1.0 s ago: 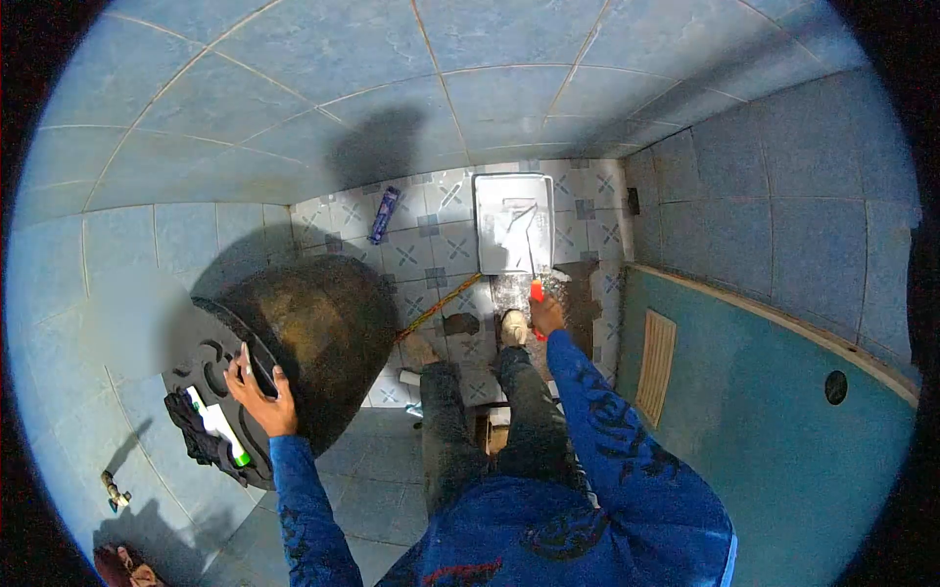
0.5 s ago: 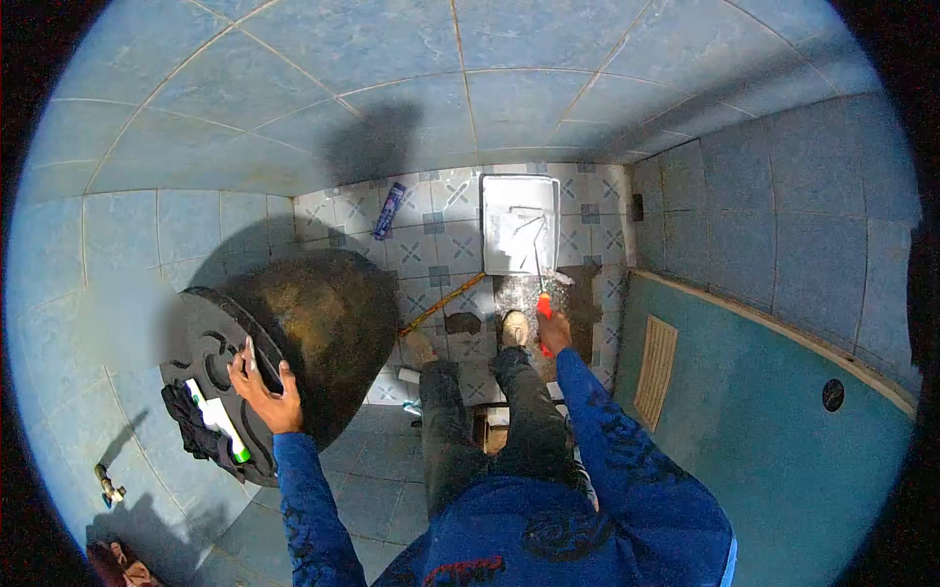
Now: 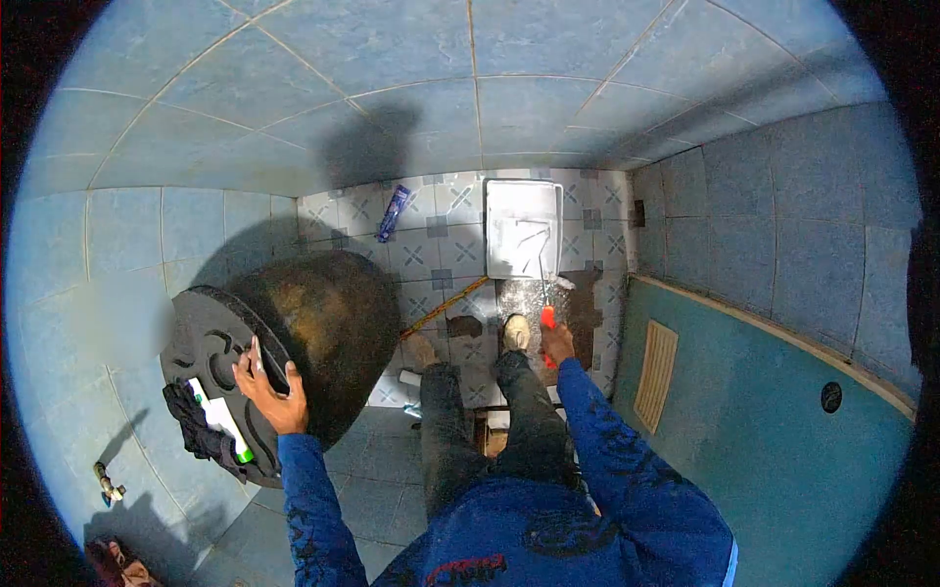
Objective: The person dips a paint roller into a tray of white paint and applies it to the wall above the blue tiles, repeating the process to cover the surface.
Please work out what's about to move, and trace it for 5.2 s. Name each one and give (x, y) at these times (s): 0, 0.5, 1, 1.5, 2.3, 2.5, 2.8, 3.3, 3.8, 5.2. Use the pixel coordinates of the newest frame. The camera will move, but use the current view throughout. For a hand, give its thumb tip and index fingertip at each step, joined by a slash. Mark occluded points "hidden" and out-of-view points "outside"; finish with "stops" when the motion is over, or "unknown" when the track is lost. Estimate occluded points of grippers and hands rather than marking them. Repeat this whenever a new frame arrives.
long paint roller with orange handle: (543, 283) (561, 331) (87, 307) hidden hidden hidden hidden hidden hidden hidden
left hand: (287, 365)/(256, 344) (290, 369)/(249, 346) (229, 452)/(205, 417) (72, 473)/(77, 448) (60, 385)/(77, 376) (59, 382)/(75, 376) (59, 371)/(75, 361) (51, 368)/(68, 364) (47, 375)/(65, 369) unknown
right hand: (534, 325)/(545, 326) (567, 375)/(574, 368) (295, 529)/(298, 494) (59, 465)/(52, 450) (50, 385)/(49, 365) (50, 374)/(49, 353) (47, 370)/(47, 351) (43, 367)/(43, 346) (38, 372)/(39, 357) unknown

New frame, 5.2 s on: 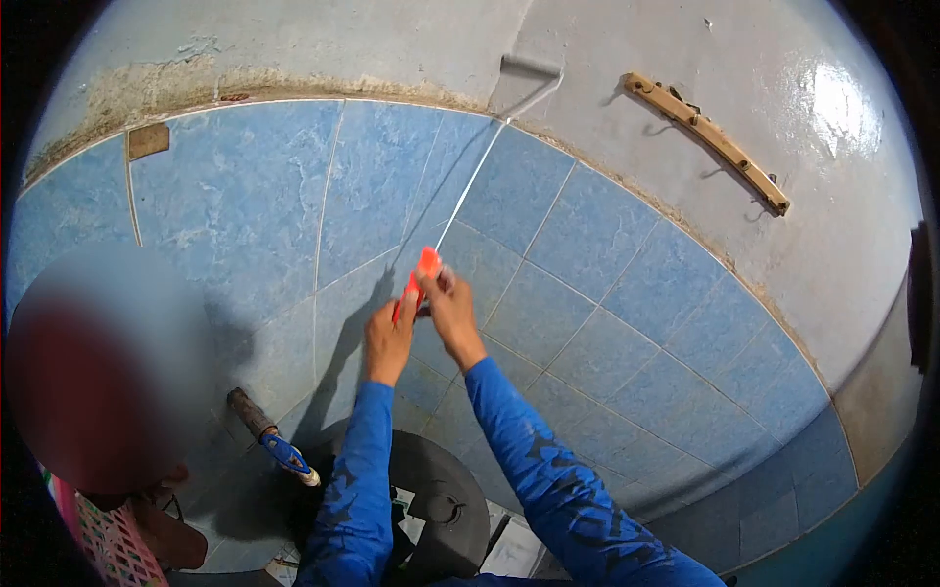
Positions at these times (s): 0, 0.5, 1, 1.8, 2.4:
long paint roller with orange handle: (466, 192) (488, 173) (494, 247) (553, 59) (581, 162)
left hand: (412, 293)/(407, 316) (436, 283)/(427, 305) (433, 370)/(428, 389) (500, 127)/(489, 173) (516, 266)/(506, 295)
right hand: (420, 270)/(417, 277) (448, 251)/(448, 267) (446, 344)/(444, 351) (513, 368)/(501, 364) (531, 506)/(523, 510)

